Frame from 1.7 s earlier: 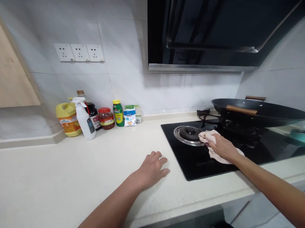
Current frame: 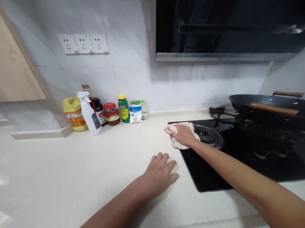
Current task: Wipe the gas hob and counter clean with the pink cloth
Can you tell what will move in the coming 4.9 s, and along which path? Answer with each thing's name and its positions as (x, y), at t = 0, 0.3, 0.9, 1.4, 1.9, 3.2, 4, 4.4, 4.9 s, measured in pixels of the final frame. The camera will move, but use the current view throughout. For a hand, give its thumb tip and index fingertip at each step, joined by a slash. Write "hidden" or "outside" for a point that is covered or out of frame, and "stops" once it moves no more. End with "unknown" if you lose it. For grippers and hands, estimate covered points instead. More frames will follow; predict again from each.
pink cloth: (182, 135) (177, 132) (159, 143) (171, 135) (154, 143) (162, 156) (163, 159) (164, 158) (161, 137)
left hand: (177, 175)/(176, 167) (177, 177)/(175, 166) (176, 177)/(176, 166) (177, 177)/(176, 166) (179, 169)/(180, 165) (168, 160)/(167, 148) (171, 162)/(168, 150) (173, 157)/(169, 149) (168, 133)/(162, 132)
right hand: (174, 133)/(175, 129) (169, 130)/(172, 126) (155, 148)/(151, 141) (165, 134)/(165, 130) (154, 151)/(146, 144) (155, 138)/(156, 144) (163, 134)/(164, 137) (172, 146)/(169, 150) (185, 165)/(189, 171)

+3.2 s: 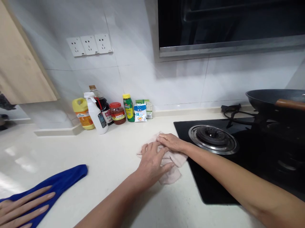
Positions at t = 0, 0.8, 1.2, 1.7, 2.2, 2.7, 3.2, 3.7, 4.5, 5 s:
pink cloth: (164, 158) (166, 161) (167, 160) (165, 137) (126, 152) (127, 198) (141, 139) (170, 144) (129, 148) (160, 126)
left hand: (170, 163)/(169, 150) (174, 165)/(171, 152) (176, 160)/(172, 151) (172, 134)/(166, 132) (137, 151)/(128, 144) (130, 204)/(129, 184) (148, 136)/(140, 135) (181, 146)/(174, 141) (136, 147)/(131, 145) (168, 124)/(160, 124)
right hand: (157, 139)/(159, 145) (167, 134)/(168, 137) (174, 149)/(171, 152) (188, 170)/(193, 178) (194, 170)/(199, 177) (193, 146)/(195, 152) (189, 161)/(188, 162) (193, 149)/(194, 153) (193, 154)/(191, 152) (191, 156)/(190, 151)

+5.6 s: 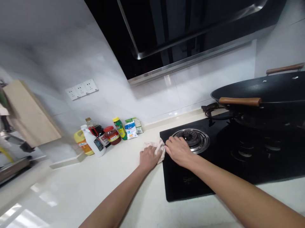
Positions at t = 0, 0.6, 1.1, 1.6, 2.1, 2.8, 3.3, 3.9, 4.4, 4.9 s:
pink cloth: (155, 151) (158, 180) (162, 140) (164, 143) (168, 177) (162, 150) (166, 168) (163, 176) (178, 150) (173, 165)
left hand: (160, 151)/(157, 150) (165, 181)/(164, 175) (165, 143)/(165, 141) (168, 145)/(167, 145) (176, 182)/(176, 174) (168, 149)/(166, 146) (174, 169)/(172, 161) (152, 150)/(154, 154) (163, 159)/(163, 151) (155, 153)/(157, 151)
right hand: (166, 145)/(168, 146) (168, 142)/(170, 144) (163, 149)/(165, 150) (168, 145)/(170, 146) (167, 146)/(172, 152) (167, 143)/(168, 146) (165, 149)/(167, 154) (161, 187)/(152, 171) (178, 150)/(175, 142) (167, 170)/(160, 162)

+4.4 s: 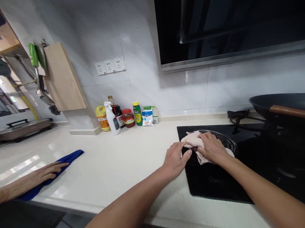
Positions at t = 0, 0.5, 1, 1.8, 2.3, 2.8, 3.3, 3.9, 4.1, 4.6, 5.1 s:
pink cloth: (200, 147) (196, 160) (203, 164) (213, 160) (208, 161) (196, 146) (214, 161) (206, 161) (206, 176) (199, 168) (194, 162)
left hand: (189, 151)/(188, 143) (177, 144)/(178, 143) (183, 148)/(183, 144) (193, 156)/(191, 150) (195, 159)/(191, 149) (204, 175)/(194, 150) (203, 175)/(196, 151) (194, 156)/(188, 145) (195, 156)/(190, 156) (201, 165)/(192, 142) (193, 164)/(188, 147)
right hand: (200, 147)/(198, 139) (188, 163)/(181, 154) (198, 168)/(192, 159) (207, 158)/(203, 150) (200, 158)/(197, 150) (190, 145)/(191, 141) (206, 161)/(200, 150) (195, 163)/(192, 154) (196, 179)/(185, 161) (195, 172)/(183, 151) (198, 165)/(186, 151)

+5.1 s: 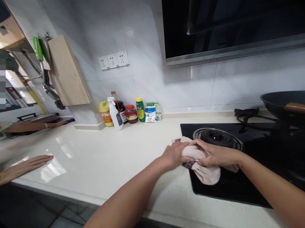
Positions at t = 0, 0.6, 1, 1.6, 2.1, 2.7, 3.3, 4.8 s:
pink cloth: (198, 160) (175, 146) (184, 153) (161, 140) (171, 143) (174, 155) (175, 153) hidden
left hand: (196, 162)/(191, 144) (178, 149)/(173, 141) (189, 160)/(186, 150) (165, 141)/(162, 135) (186, 149)/(180, 139) (190, 153)/(189, 142) (190, 154)/(188, 141) unknown
right hand: (201, 163)/(190, 148) (192, 148)/(188, 142) (196, 141)/(191, 142) (193, 143)/(190, 142) (192, 143)/(189, 141) (188, 148)/(184, 144) (189, 147)/(183, 146) (186, 153)/(184, 146)

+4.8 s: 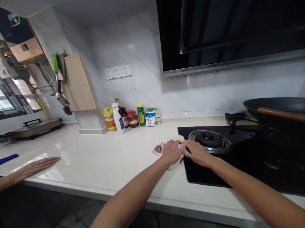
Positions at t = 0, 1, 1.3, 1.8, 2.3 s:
pink cloth: hidden (124, 164) (118, 168) (194, 196) (186, 197)
right hand: (183, 152)/(181, 146) (210, 186)/(206, 172) (210, 187)/(206, 172) (218, 184)/(209, 173) (216, 183)/(208, 174)

